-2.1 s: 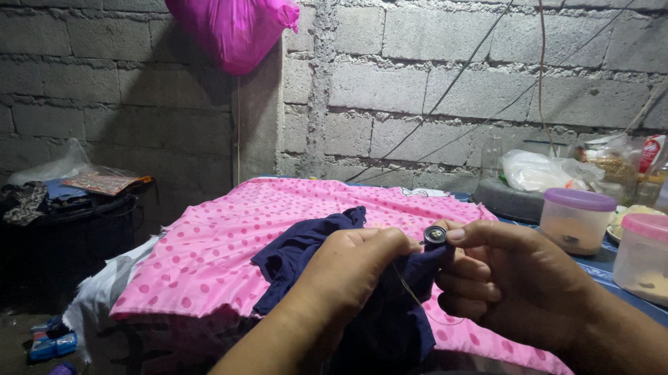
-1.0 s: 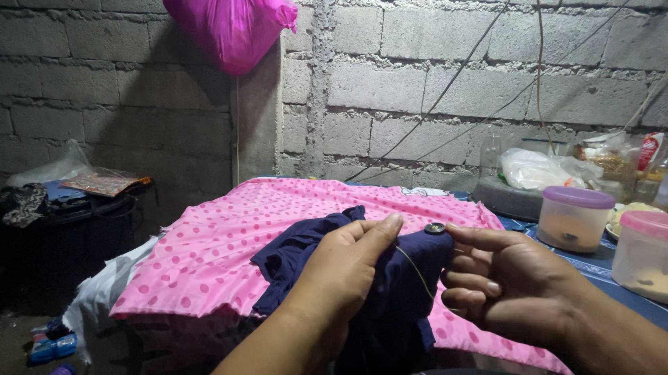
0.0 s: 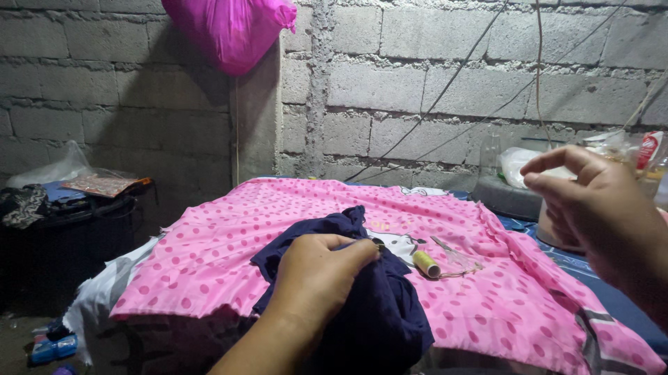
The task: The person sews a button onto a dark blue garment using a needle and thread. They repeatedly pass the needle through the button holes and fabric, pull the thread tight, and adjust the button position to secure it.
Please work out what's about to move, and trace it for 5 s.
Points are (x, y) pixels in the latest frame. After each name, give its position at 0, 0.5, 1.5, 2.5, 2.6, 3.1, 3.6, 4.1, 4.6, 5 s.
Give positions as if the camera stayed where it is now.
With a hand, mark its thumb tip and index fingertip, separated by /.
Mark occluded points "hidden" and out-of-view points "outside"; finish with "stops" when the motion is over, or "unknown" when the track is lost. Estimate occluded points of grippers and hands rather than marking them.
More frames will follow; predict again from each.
dark blue garment: (365, 292) (364, 291) (370, 300) (385, 318) (385, 319) (383, 314) (392, 310) (384, 295) stops
round black button: (377, 246) (372, 240) (405, 227) (410, 247) (404, 244) (422, 245) (443, 248) (420, 228) (410, 232) (417, 234)
needle with yellow thread: hidden hidden (438, 239) (417, 262) (419, 246) (425, 248) (449, 251) (481, 220) (473, 229) (465, 237)
left hand: (375, 246)/(366, 258) (369, 246)/(374, 256) (406, 239)/(405, 234) (411, 258)/(398, 233) (403, 254)/(389, 235) (409, 251)/(409, 238) (434, 256)/(439, 240) (411, 242)/(421, 241) (401, 239)/(414, 242) (408, 238)/(417, 251)
right hand: (530, 181)/(525, 176) (498, 242)/(491, 219) (449, 241)/(436, 230) (415, 260)/(427, 267) (422, 257)/(433, 263) (445, 227)/(430, 244) (447, 238)/(426, 245) (514, 234)/(507, 222) (554, 218)/(568, 226) (540, 239)/(549, 253)

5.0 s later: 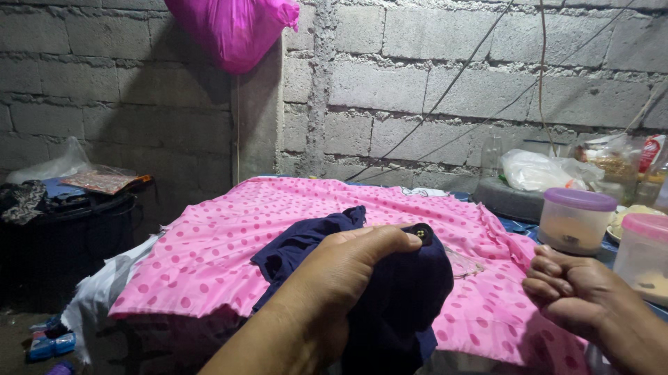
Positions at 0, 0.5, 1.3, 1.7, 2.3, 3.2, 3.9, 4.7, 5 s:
dark blue garment: (386, 292) (387, 294) (391, 301) (391, 299) (397, 309) (399, 303) (393, 298) (397, 293) (399, 294)
round black button: (422, 234) (427, 234) (435, 239) (437, 239) (452, 247) (448, 243) (438, 229) (441, 215) (447, 218)
needle with yellow thread: (467, 238) (458, 248) (454, 255) (458, 258) (464, 262) (462, 264) (459, 256) (460, 262) (463, 262)
left hand: (413, 238)/(421, 251) (415, 244)/(423, 250) (428, 243)/(426, 242) (429, 244)/(428, 242) (440, 259)/(437, 242) (439, 250)/(442, 251) (431, 236)/(433, 238) (435, 224)/(436, 211) (442, 228)/(444, 213)
right hand: (540, 242)/(550, 255) (468, 237)/(461, 238) (450, 247)/(437, 237) (451, 245)/(437, 234) (465, 241)/(450, 233) (464, 257)/(449, 241) (457, 240)/(435, 238) (453, 232)/(426, 218) (455, 233)/(429, 217)

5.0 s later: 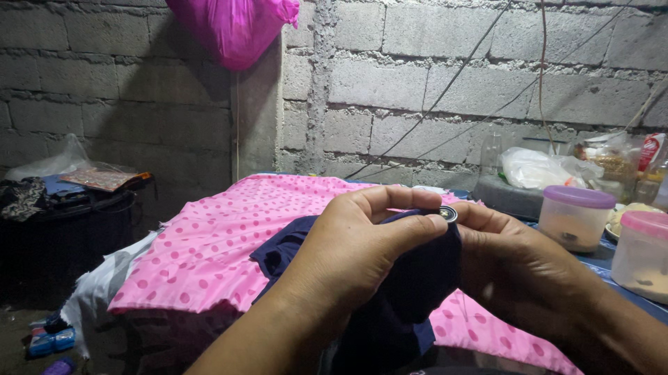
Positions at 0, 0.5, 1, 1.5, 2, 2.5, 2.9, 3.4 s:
right hand: (455, 230)/(429, 214) (459, 231)/(432, 215) (465, 228)/(433, 215) (470, 228)/(447, 226) (464, 227)/(434, 209) (468, 227)/(439, 215) (465, 223)/(436, 210) (467, 220)/(440, 215)

